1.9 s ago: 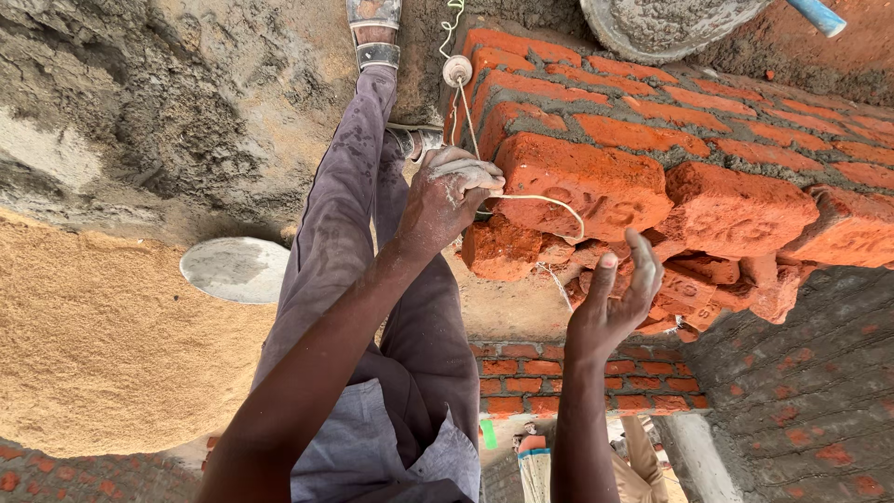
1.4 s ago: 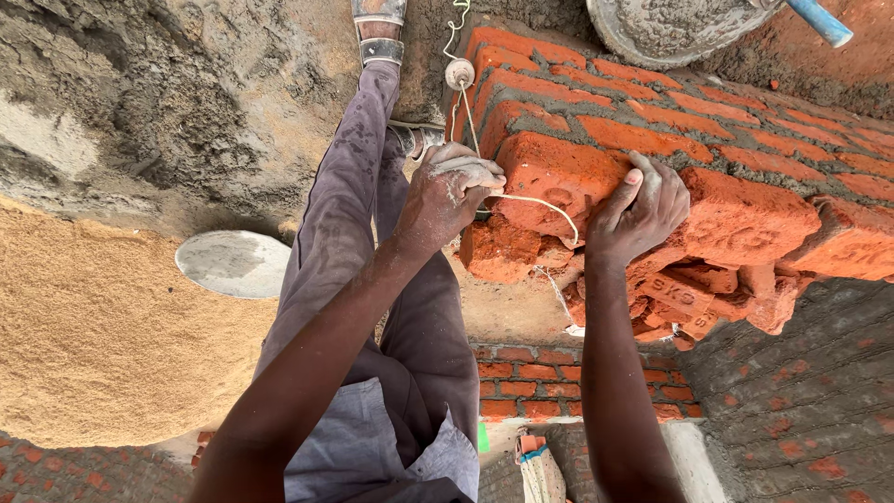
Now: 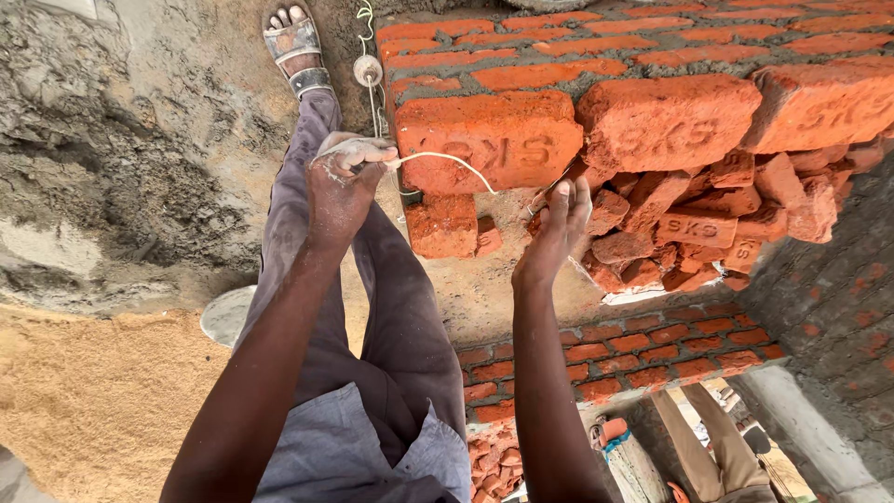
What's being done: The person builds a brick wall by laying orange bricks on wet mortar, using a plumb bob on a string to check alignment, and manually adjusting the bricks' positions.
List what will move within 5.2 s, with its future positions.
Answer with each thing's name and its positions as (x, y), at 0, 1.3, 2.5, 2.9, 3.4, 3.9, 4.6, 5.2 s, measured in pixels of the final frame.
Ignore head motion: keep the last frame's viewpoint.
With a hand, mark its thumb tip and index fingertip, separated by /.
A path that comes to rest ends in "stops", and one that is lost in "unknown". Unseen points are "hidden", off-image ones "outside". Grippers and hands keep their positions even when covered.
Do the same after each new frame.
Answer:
plumb bob on a string: (367, 70) (366, 70) (374, 75) (377, 76) (373, 65) (358, 75) outside outside
orange brick stamped SKS: (487, 142) (488, 141) (502, 142) (503, 141) (501, 135) (487, 151) (467, 157) (467, 163)
left hand: (387, 164)/(388, 151) (388, 162)/(391, 151) (394, 152)/(394, 146) (394, 153)/(395, 146) (396, 147)/(396, 141) (339, 117)/(332, 110) outside/(85, 5) (392, 85)/(387, 78)
right hand: (563, 190)/(583, 181) (541, 156)/(562, 159) (553, 156)/(556, 158) (552, 157)/(554, 156) (553, 154)/(556, 159) (537, 165)/(545, 161) (519, 168)/(543, 181) (517, 177)/(536, 189)

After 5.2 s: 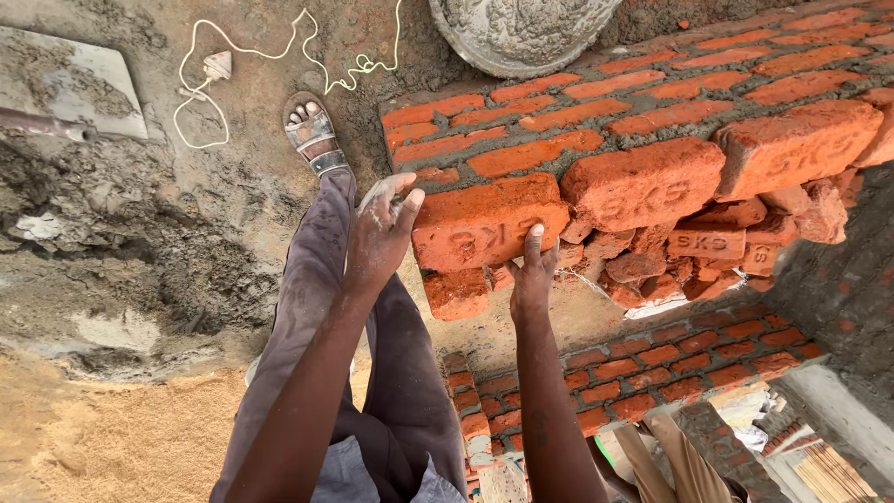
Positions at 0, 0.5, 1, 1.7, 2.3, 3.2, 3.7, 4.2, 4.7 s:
orange brick stamped SKS: (489, 224) (472, 240) (463, 280) (488, 272) (498, 249) (481, 207) (499, 233) (531, 263) (531, 263)
left hand: (414, 191)/(409, 178) (473, 68)/(461, 71) outside (313, 112)/(319, 123) (525, 266)/(536, 203) (509, 262)/(524, 192) (473, 246)/(458, 218) (383, 237)/(384, 239) (393, 226)/(405, 230)
right hand: (536, 237)/(557, 237) (546, 232)/(551, 230) (558, 237)/(559, 246) (553, 249)/(549, 255) (558, 249)/(543, 255) (555, 200)/(615, 182) (569, 190)/(621, 161) (518, 70)/(523, 61) (465, 65)/(475, 49)

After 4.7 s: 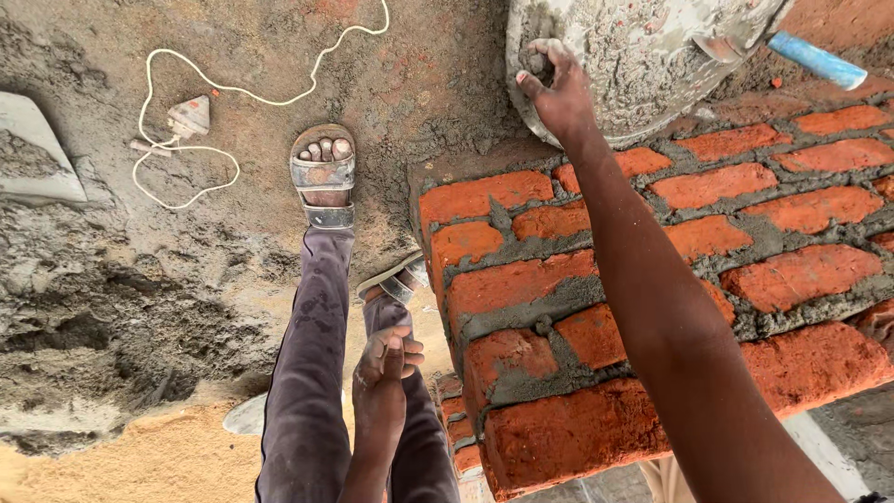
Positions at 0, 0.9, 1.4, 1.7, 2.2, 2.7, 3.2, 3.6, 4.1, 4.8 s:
orange brick stamped SKS: (587, 433) (587, 433) (609, 408) (608, 421) (602, 424) (601, 428) (602, 427) (598, 422) (597, 415) (607, 408)
lump of grey mortar: (539, 64) (377, 380) (380, 416) (406, 421) (464, 446) (465, 465) (443, 472) hidden hidden hidden
left hand: (395, 338)/(410, 333) (348, 369)/(390, 356) (360, 403)/(383, 386) (391, 421)/(408, 387) (473, 457)/(468, 421) (468, 473)/(474, 443) (405, 455)/(440, 431) outside/(430, 429) (402, 488)/(419, 417) outside/(463, 400)
right hand: (521, 81)/(539, 57) (485, 495)/(470, 463) (523, 496)/(545, 466) (522, 493)/(520, 502) (526, 501)/outside outside outside (517, 501)/outside (519, 491)/outside outside

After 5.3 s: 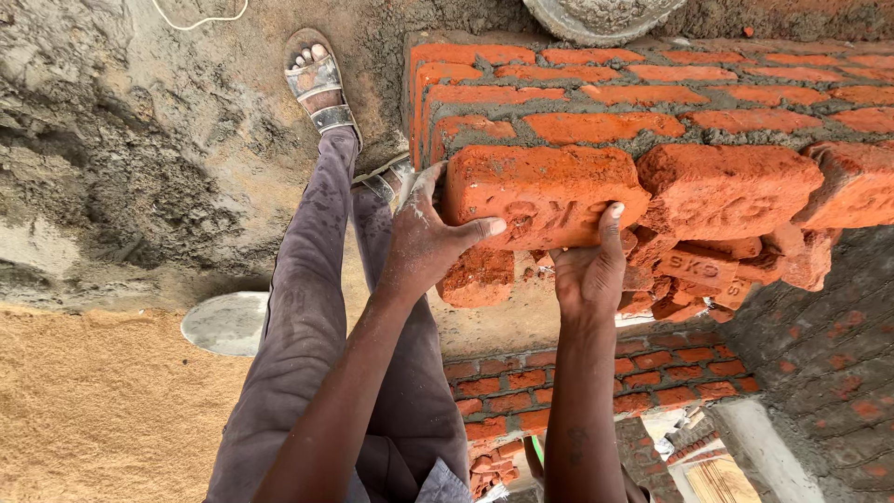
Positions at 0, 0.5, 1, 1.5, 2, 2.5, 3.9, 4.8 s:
orange brick stamped SKS: (545, 197) (545, 196) (543, 195) (546, 194) (553, 194) (552, 189) (569, 189) (558, 196)
left hand: (507, 225)/(438, 166) (503, 227)/(434, 167) (497, 225)/(432, 168) (499, 227)/(441, 169) (519, 211)/(470, 165) (513, 207)/(456, 160) (517, 205)/(468, 165) (513, 207)/(474, 156)
right hand: (615, 213)/(600, 207) (610, 214)/(598, 207) (606, 216)/(595, 209) (610, 214)/(599, 207) (617, 204)/(610, 198) (608, 201)/(600, 193) (611, 203)/(598, 195) (614, 205)/(599, 187)

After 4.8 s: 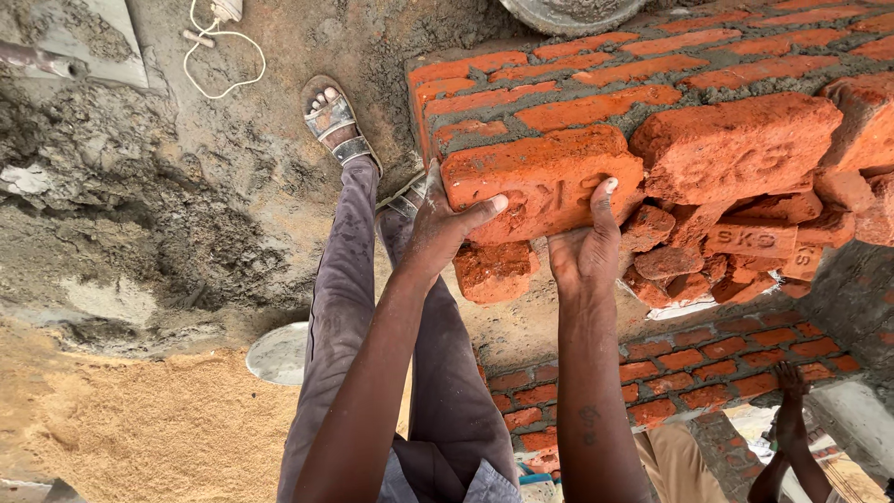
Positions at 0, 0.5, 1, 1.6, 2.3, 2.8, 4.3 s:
plumb bob on a string: (228, 8) (228, 8) (228, 8) (228, 8) (228, 8) (228, 8) (279, 6)
orange brick stamped SKS: (541, 184) (520, 196) (516, 197) (535, 192) (563, 164) (531, 169) (531, 169)
left hand: (502, 202)/(464, 162) (501, 199)/(442, 158) (495, 190)/(443, 153) (443, 143)/(450, 144) (429, 128)/(454, 137) (429, 154)/(453, 176) (295, 249)/(311, 245)
right hand: (605, 187)/(593, 174) (603, 186)/(596, 174) (607, 179)/(596, 167) (625, 189)/(608, 179) (616, 191)/(602, 177) (609, 217)/(658, 215) (293, 102)/(308, 106)

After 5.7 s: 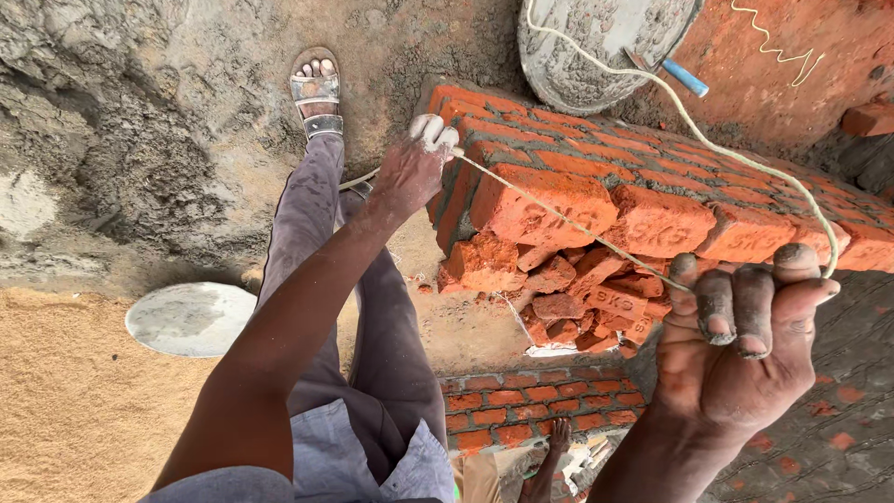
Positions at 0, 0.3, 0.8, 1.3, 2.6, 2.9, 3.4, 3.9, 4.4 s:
plumb bob on a string: (433, 127) (441, 136) (423, 142) (399, 123) (414, 106) (419, 102) (419, 99) (414, 107) (412, 105)
orange brick stamped SKS: (545, 207) (545, 207) (545, 207) (545, 207) (545, 207) (526, 192) stops
left hand: (442, 153)/(450, 142) (452, 166)/(454, 158) (455, 182)/(461, 170) (454, 203)/(469, 183) (452, 196)/(457, 188) stops
right hand: (830, 291)/(779, 291) (752, 309)/(712, 306) (726, 329)/(684, 319) (593, 280)/(561, 268) (595, 243)/(622, 242) (557, 177)/(572, 156) (544, 186)/(560, 163) stops

